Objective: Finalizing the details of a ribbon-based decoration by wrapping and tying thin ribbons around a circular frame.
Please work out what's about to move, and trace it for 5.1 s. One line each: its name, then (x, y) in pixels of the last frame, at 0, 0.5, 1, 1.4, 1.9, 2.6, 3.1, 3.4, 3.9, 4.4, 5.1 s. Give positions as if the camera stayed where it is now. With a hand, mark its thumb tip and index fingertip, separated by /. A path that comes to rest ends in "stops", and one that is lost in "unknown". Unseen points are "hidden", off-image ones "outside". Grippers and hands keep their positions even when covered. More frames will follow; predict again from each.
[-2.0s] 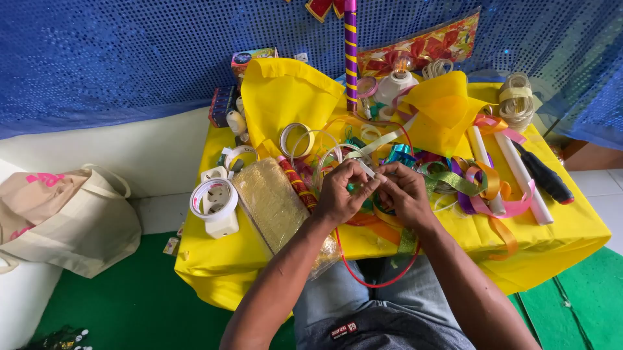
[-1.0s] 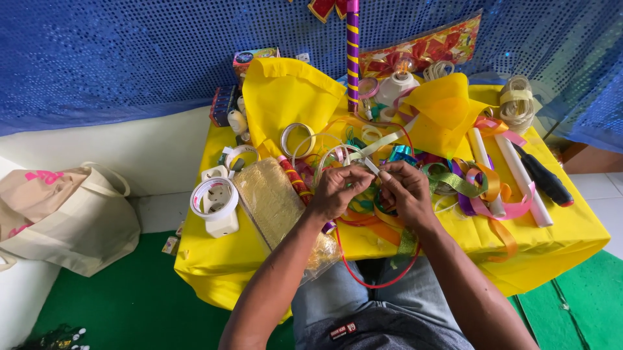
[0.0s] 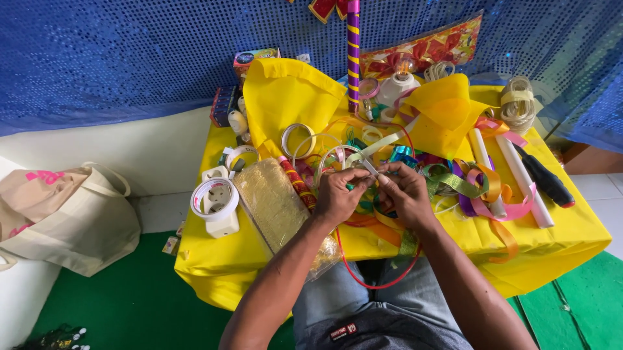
small craft knife with silver blade: (375, 173) (376, 173) (376, 173) (376, 173) (376, 174) (374, 174) (376, 176) (377, 176) (377, 176) (380, 179) (400, 161)
right hand: (382, 178)/(377, 173) (382, 177)/(379, 178) (383, 176)/(380, 178) (382, 177)/(379, 174) (383, 177)/(378, 172) (380, 180)/(377, 172) (382, 178)/(377, 180) (383, 178)/(378, 181) (383, 178)/(380, 182) (387, 178)/(384, 184) (406, 162)/(401, 166)

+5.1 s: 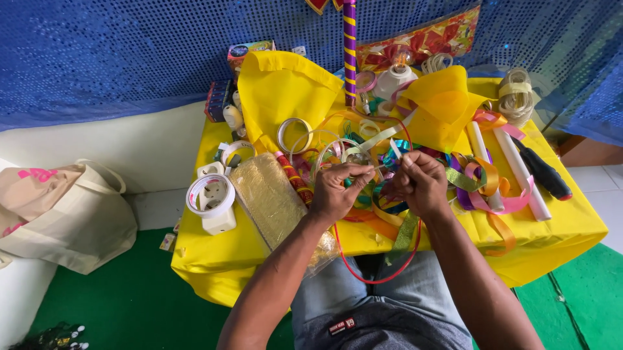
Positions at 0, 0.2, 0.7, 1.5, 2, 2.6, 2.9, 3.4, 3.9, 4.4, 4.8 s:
small craft knife with silver blade: (399, 157) (389, 169) (377, 174) (396, 157) (380, 167) (376, 168) (374, 171) stops
right hand: (405, 157)/(400, 161) (394, 169)/(390, 175) (384, 175)/(382, 181) (402, 161)/(397, 166) (387, 171)/(382, 166) (386, 170)/(379, 169) (381, 174)/(376, 170) (379, 175)/(376, 180) stops

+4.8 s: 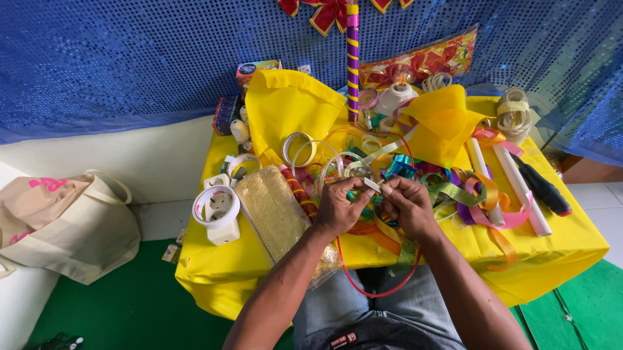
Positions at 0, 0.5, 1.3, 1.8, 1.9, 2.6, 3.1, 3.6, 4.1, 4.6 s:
small craft knife with silver blade: (377, 188) (377, 187) (391, 182) (377, 192) (377, 191) (400, 169) (395, 175) (395, 182) stops
left hand: (373, 188)/(371, 190) (374, 188)/(372, 189) (370, 187)/(371, 183) (374, 193)/(376, 190) (375, 193)/(375, 191) (372, 190)/(372, 188) (368, 185)/(365, 179) (380, 198)/(374, 192) (367, 186)/(366, 187) (378, 198)/(370, 197)
right hand: (384, 188)/(382, 194) (385, 185)/(382, 195) (396, 183)/(394, 188) (382, 192)/(382, 200) (383, 191)/(382, 199) (408, 171)/(404, 177) (399, 177)/(397, 183) (397, 183)/(396, 190) (395, 181)/(393, 188) (400, 179)/(397, 185)

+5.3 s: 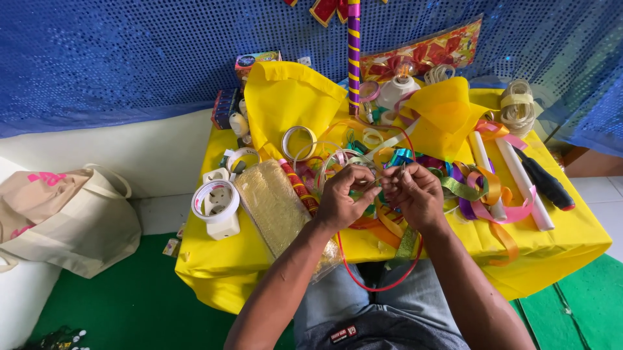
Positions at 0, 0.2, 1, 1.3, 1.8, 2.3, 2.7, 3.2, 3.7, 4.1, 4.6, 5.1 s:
small craft knife with silver blade: (402, 172) (401, 172) (378, 182) (377, 183) (379, 185) (378, 185) (383, 178) (377, 185) (378, 187) (380, 183) (380, 184) (378, 188)
left hand: (378, 188)/(372, 180) (369, 182)/(366, 180) (373, 184)/(366, 178) (373, 185)/(367, 180) (372, 186)/(367, 181) (370, 187)/(364, 182) (366, 180)/(360, 178) (369, 181)/(363, 179) stops
right hand: (404, 172)/(401, 178) (405, 171)/(402, 177) (384, 181)/(382, 189) (383, 182)/(382, 190) (385, 184)/(384, 192) (387, 183)/(384, 191) (391, 180)/(387, 190) (384, 184)/(382, 192) (386, 185)/(385, 194) (389, 184)/(387, 190) (387, 186)/(385, 190) (385, 189)/(383, 193)

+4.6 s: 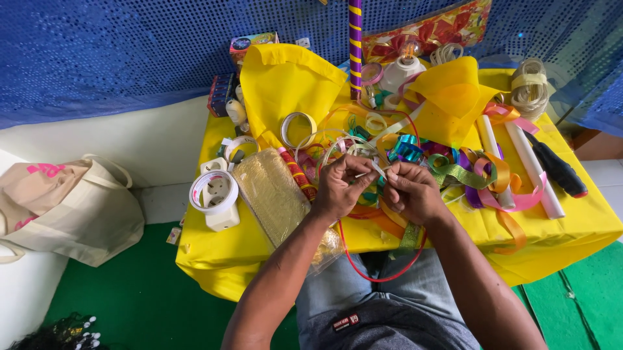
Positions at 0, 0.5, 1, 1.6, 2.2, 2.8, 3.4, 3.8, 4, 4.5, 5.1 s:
small craft knife with silver blade: (383, 172) (381, 177) (380, 180) (384, 176) (392, 163) (383, 166) stops
left hand: (374, 172)/(366, 172) (372, 173)/(364, 170) (371, 179)/(367, 174) (354, 162)/(347, 160) (368, 169)/(361, 166) (369, 171)/(363, 168) (369, 173)/(364, 169) (369, 168)/(361, 167) (368, 166)/(360, 165) (371, 166)/(363, 165) (373, 169)/(365, 166)
right hand: (390, 175)/(388, 178) (388, 178)/(386, 181) (387, 178)/(385, 183) (392, 175)/(390, 181) (400, 166)/(399, 163) (383, 170)/(383, 169) stops

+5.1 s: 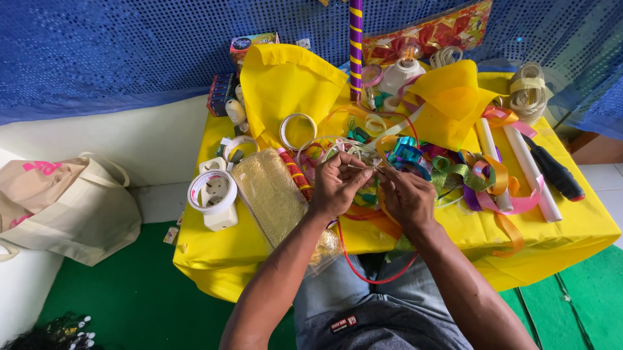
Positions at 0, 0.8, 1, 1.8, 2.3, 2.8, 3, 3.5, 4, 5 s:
small craft knife with silver blade: (380, 170) (401, 161) (393, 166) (398, 161) (391, 163) (386, 166) (382, 166) (382, 169) stops
left hand: (373, 170)/(365, 167) (377, 177)/(372, 172) (379, 180)/(376, 173) (373, 172)/(365, 168) (364, 161)/(365, 156) (367, 164)/(370, 165) (366, 163)/(370, 166) (367, 166)/(371, 169) (373, 173)/(372, 168) (372, 173)/(374, 179)
right hand: (381, 174)/(379, 171) (399, 166)/(391, 166) (394, 168)/(389, 171) (397, 166)/(391, 170) (394, 166)/(389, 169) (389, 169)/(385, 170) (386, 168)/(382, 167) (385, 168)/(380, 165) (387, 170)/(382, 167) (389, 170)/(382, 170)

